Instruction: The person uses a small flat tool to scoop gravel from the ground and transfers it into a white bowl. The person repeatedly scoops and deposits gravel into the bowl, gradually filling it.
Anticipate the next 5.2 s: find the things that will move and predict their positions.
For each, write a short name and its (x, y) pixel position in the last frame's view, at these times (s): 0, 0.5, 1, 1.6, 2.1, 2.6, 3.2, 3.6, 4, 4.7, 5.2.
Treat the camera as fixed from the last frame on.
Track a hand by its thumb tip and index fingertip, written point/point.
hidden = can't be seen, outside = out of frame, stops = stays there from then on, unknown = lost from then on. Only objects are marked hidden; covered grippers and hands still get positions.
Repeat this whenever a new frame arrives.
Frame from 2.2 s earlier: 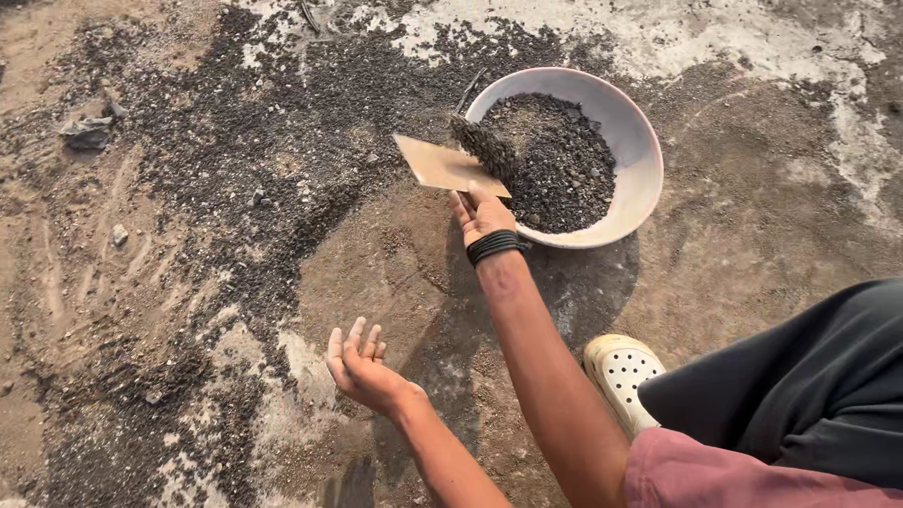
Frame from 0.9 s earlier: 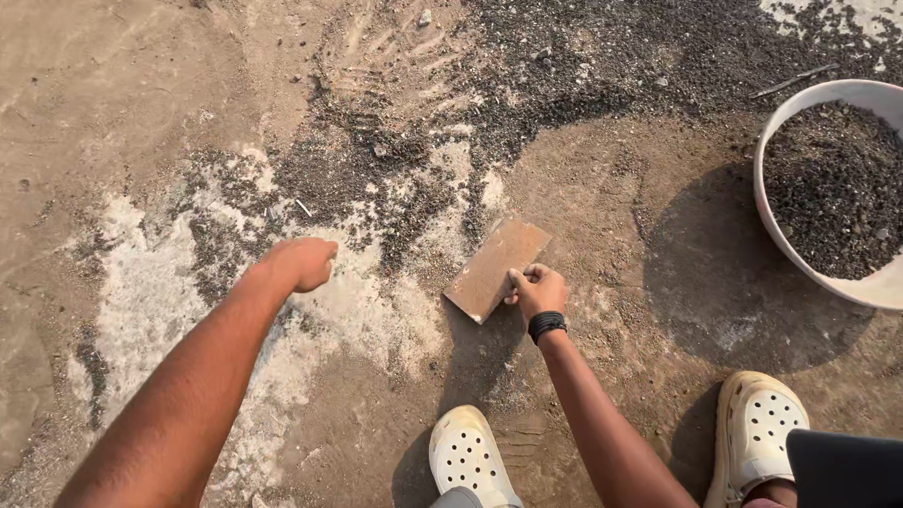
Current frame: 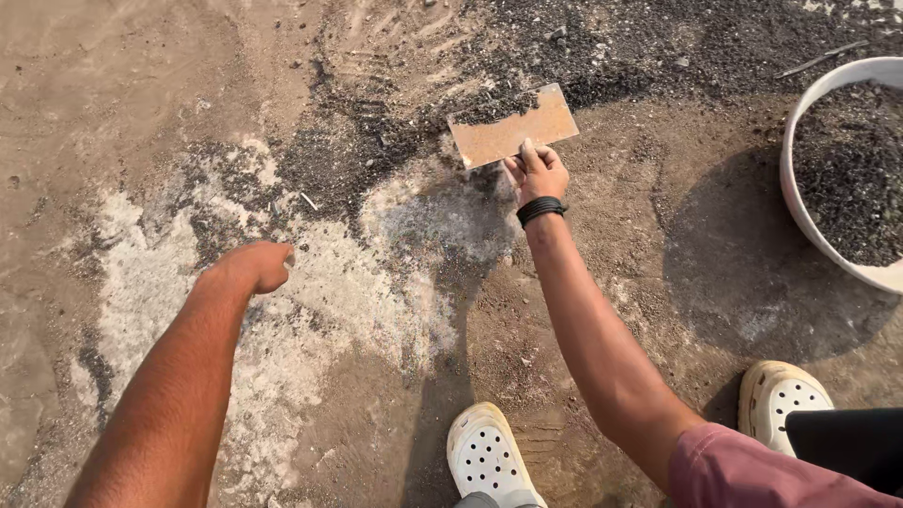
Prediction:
flat rusty rectangular scraper: (512, 127) (691, 219) (578, 230) (410, 304) (380, 204) (434, 133) (784, 131) (565, 201) (477, 222) (564, 35) (791, 135)
left hand: (275, 271)/(293, 258) (346, 214)/(372, 196) (437, 136)/(461, 127) (203, 197)/(233, 180) (268, 177)/(284, 165) (285, 150)/(296, 140) (299, 170)/(307, 159) (292, 170)/(303, 162) (324, 190)/(339, 181) (549, 77)/(588, 51) (680, 160)/(676, 157)
right hand: (529, 126)/(532, 139) (704, 241)/(701, 243) (588, 234)/(591, 240) (417, 309)/(421, 312) (388, 200)/(391, 208) (437, 130)/(436, 138) (784, 146)/(767, 141) (581, 216)/(574, 221) (489, 223)/(491, 234) (580, 51)/(570, 70) (782, 175)/(759, 166)

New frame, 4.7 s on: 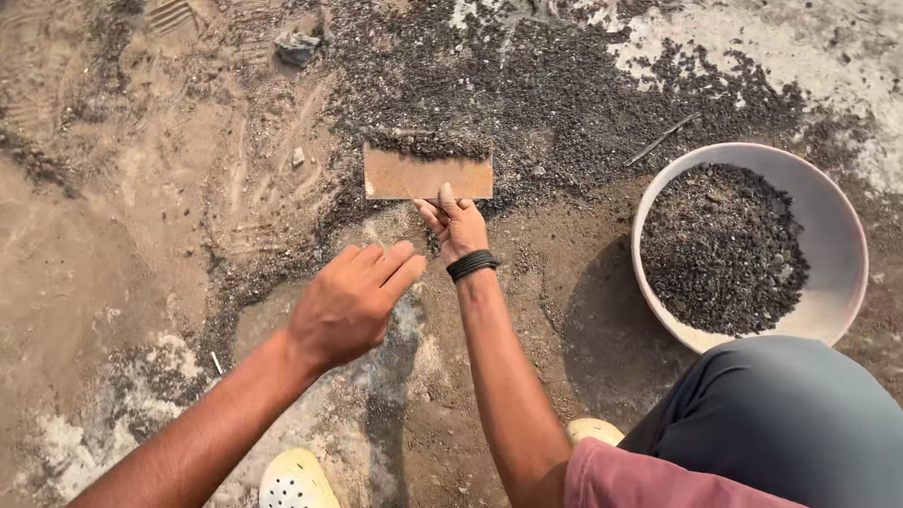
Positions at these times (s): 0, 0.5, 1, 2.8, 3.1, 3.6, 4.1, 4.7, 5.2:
flat rusty rectangular scraper: (427, 169) (651, 222) (703, 221) (234, 397) (247, 415) (219, 352) (270, 284) (359, 206) (358, 316)
wide white plastic bowl: (749, 250) (749, 250) (705, 274) (584, 295) stops
left hand: (389, 288)/(416, 260) (562, 258)/(561, 250) (608, 284)/(603, 281) unknown
right hand: (446, 181)/(443, 195) (651, 262)/(632, 251) (708, 263)/(684, 259) (243, 402)/(242, 408) (249, 407)/(250, 413) (225, 351)/(226, 356) (278, 274)/(281, 281) (371, 216)/(367, 223) (377, 317)/(378, 325)

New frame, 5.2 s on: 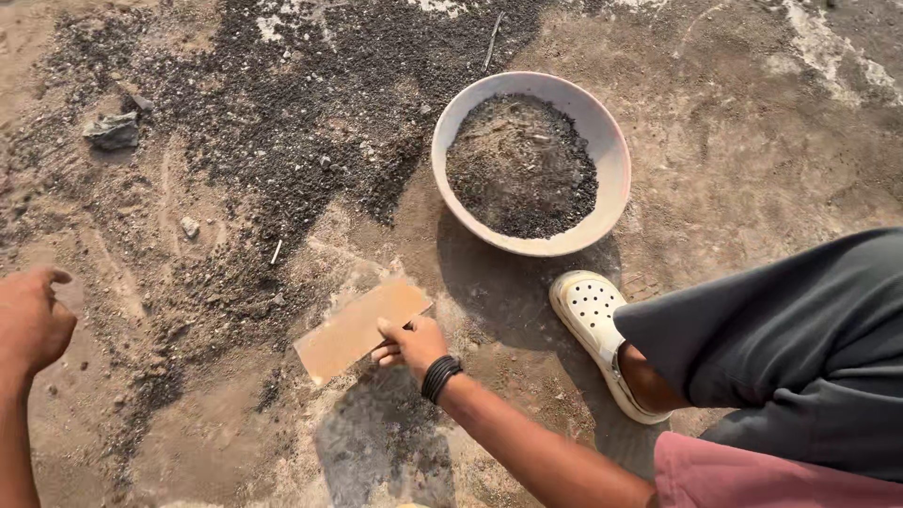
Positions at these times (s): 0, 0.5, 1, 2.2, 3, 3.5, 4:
flat rusty rectangular scraper: (363, 330) (344, 371) (271, 265) (414, 256) (380, 143) (368, 298) (292, 205)
left hand: (69, 285)/(77, 264) outside outside (75, 343)/(94, 314) (88, 360)/(100, 338) (163, 284)/(178, 270) (127, 346)/(139, 327)
right hand: (382, 316)/(387, 325) (350, 353)/(358, 362) (260, 244)/(271, 254) (427, 249)/(426, 261) (407, 138)/(410, 156) (384, 280)/(389, 294) (294, 188)/(306, 201)

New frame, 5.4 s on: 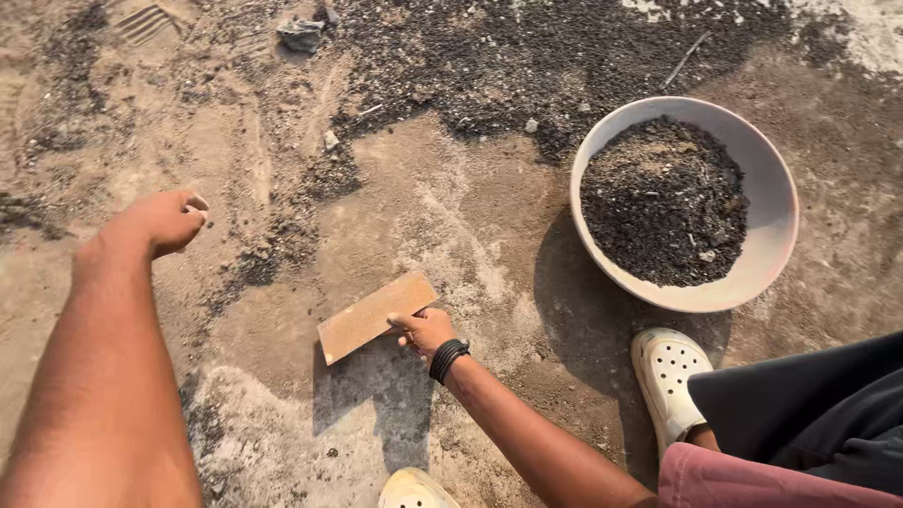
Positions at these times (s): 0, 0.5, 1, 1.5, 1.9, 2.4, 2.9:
flat rusty rectangular scraper: (377, 316) (312, 315) (278, 454) (289, 297) (264, 313) (329, 200) (405, 140)
left hand: (204, 216)/(202, 223) (179, 293)/(189, 290) (170, 300)/(178, 292) (174, 293)/(169, 269) (178, 279)/(167, 258) (182, 298)/(183, 268) (178, 276)/(177, 257)
right hand: (387, 311)/(392, 319) (322, 317)/(325, 324) (253, 478)/(257, 493) (284, 300)/(281, 308) (267, 313)/(264, 322) (328, 192)/(325, 203) (415, 144)/(416, 160)

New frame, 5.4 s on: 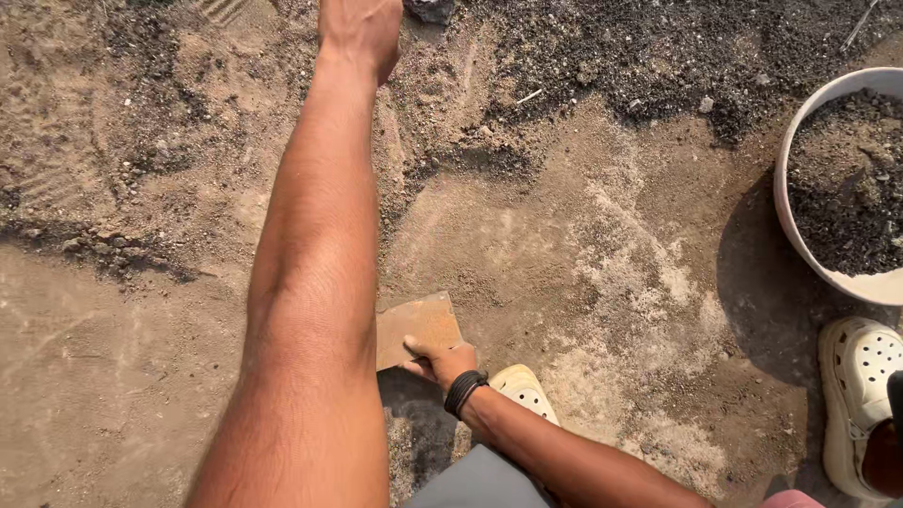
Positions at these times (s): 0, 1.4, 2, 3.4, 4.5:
flat rusty rectangular scraper: (413, 330) (532, 203) (511, 133) (595, 217) (597, 97)
left hand: (368, 22)/(378, 19) (411, 41)/(413, 42) (431, 85)/(437, 91) (451, 116)/(453, 126) (552, 140)/(538, 113)
right hand: (408, 336)/(413, 335) (561, 202)/(563, 210) (537, 100)/(536, 100) (614, 214)/(625, 216) (609, 79)/(614, 86)

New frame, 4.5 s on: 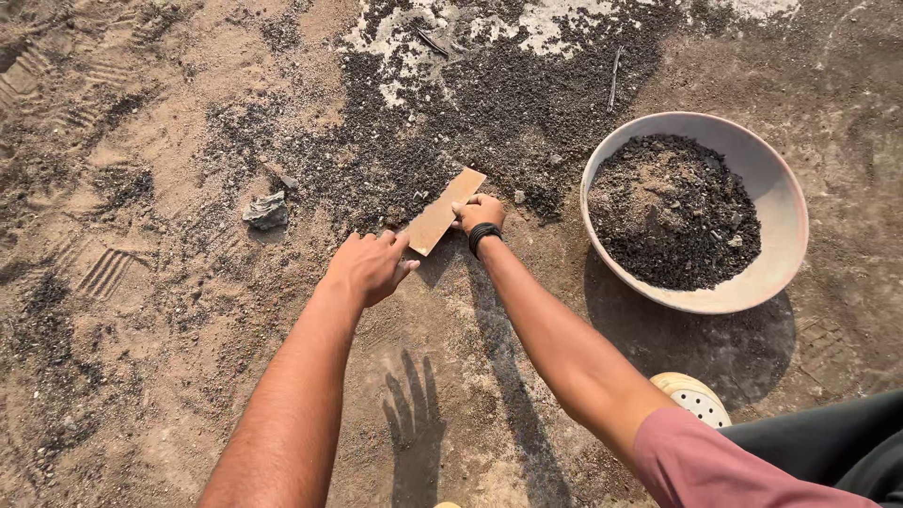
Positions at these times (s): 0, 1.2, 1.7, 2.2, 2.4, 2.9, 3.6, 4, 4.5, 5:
flat rusty rectangular scraper: (444, 210) (535, 23) outside (656, 6) (624, 55) (673, 275) (545, 198) (495, 199) (652, 146) (549, 211)
wide white plastic bowl: (693, 212) (693, 212) (688, 213) (730, 176) (787, 143) stops
left hand: (414, 265)/(398, 244) (393, 248)/(393, 244) (582, 262)/(558, 256) (669, 255)/(630, 249) (723, 255)/(725, 249) (516, 276)/(523, 264) (494, 238)/(503, 225) (459, 252)/(465, 239) (469, 239)/(491, 225) (445, 248)/(470, 234)
right hand: (447, 194)/(454, 197) (554, 9)/(550, 5) outside outside (627, 28)/(639, 27) (678, 265)/(694, 253) (542, 179)/(559, 173) (508, 187)/(510, 188) (679, 146)/(678, 150) (568, 207)/(574, 200)

